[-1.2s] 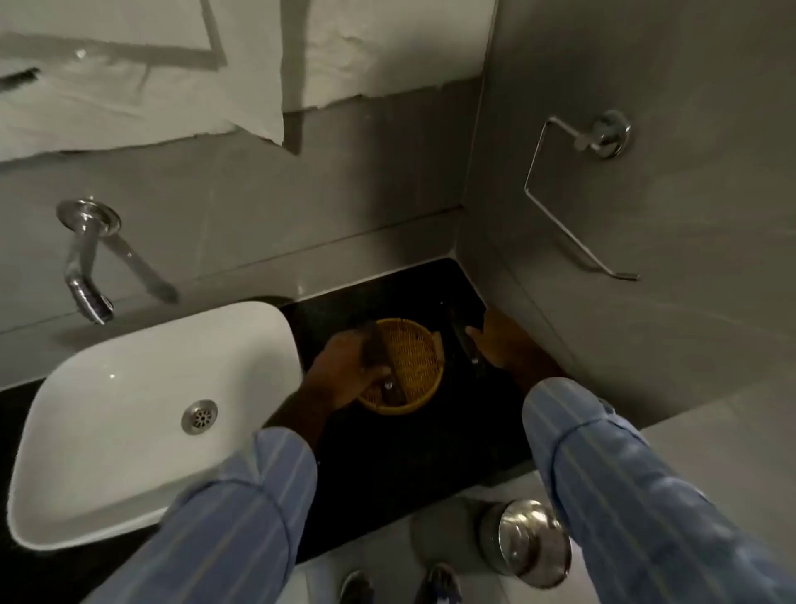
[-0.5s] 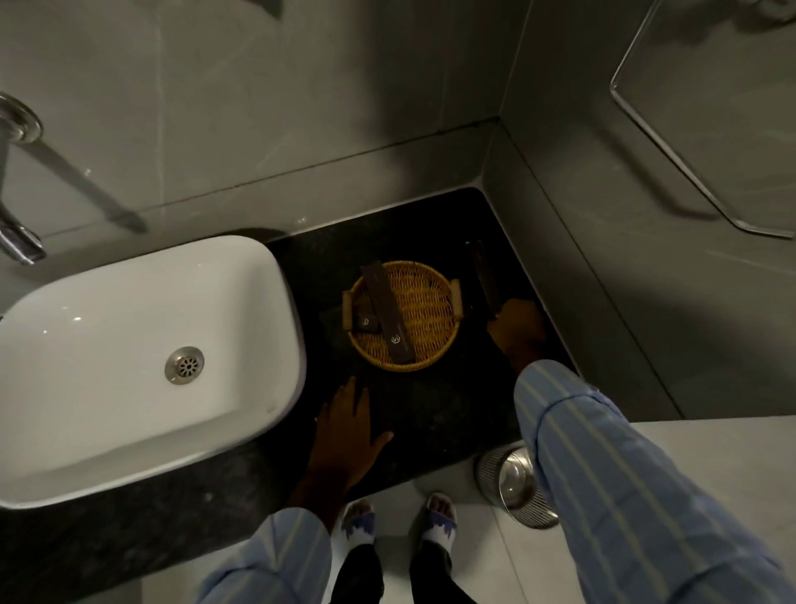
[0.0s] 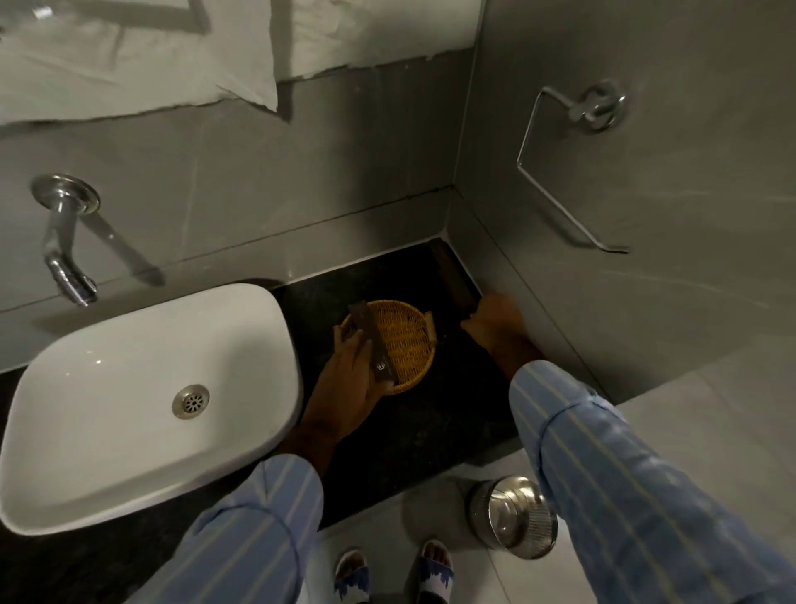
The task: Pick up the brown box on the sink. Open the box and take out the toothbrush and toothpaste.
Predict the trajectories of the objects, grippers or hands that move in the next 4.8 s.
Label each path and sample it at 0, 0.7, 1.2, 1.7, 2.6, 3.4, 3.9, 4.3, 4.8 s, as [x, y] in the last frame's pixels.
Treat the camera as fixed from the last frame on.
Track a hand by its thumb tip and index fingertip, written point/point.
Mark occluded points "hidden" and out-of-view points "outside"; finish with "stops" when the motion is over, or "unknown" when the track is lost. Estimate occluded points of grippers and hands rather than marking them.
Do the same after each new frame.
long brown box: [455, 279] [451, 207] [453, 164] [439, 118] [453, 35] outside outside outside [478, 231]
white toothbrush: hidden hidden hidden hidden hidden hidden hidden [383, 121] [408, 231]
small red and blue toothpaste tube: hidden hidden hidden hidden hidden [394, 125] [398, 122] [359, 186] [405, 277]
left hand: [391, 382]/[372, 339] [396, 155]/[400, 163] [383, 102]/[385, 126] [389, 80]/[382, 87] [338, 105]/[359, 110] [396, 101]/[414, 112] [388, 121]/[390, 132] [358, 190]/[368, 195] [402, 274]/[409, 278]
right hand: [467, 321]/[481, 316] [491, 275]/[505, 253] [522, 233]/[516, 209] [467, 145]/[460, 175] [439, 35]/[436, 48] outside outside outside [485, 230]/[477, 244]

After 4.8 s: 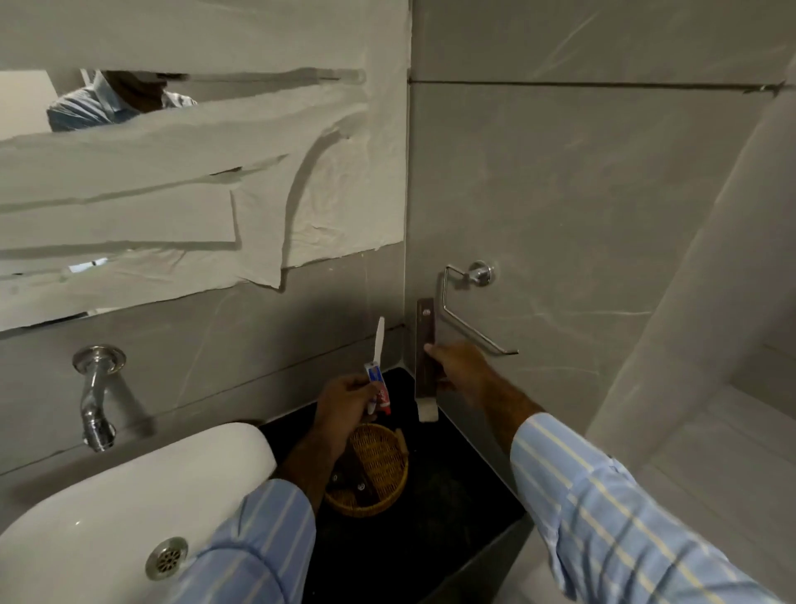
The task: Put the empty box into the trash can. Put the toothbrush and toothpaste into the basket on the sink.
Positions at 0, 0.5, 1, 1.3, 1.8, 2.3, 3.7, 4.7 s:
long brown box: [425, 352] [457, 478] outside outside outside outside hidden hidden
white toothbrush: [377, 355] [423, 459] [514, 567] [527, 591] [523, 589] [525, 527] [400, 421] [385, 448]
small red and blue toothpaste tube: [378, 387] [420, 493] [501, 600] outside outside [520, 553] [366, 409] [362, 433]
left hand: [376, 386]/[381, 388] [421, 493]/[420, 489] outside outside outside [515, 557]/[512, 554] [370, 406]/[361, 397] [367, 426]/[365, 418]
right hand: [427, 349]/[424, 359] [465, 472]/[459, 480] [562, 596]/outside outside outside [529, 547]/[518, 540] [402, 394]/[399, 381] [390, 422]/[390, 410]

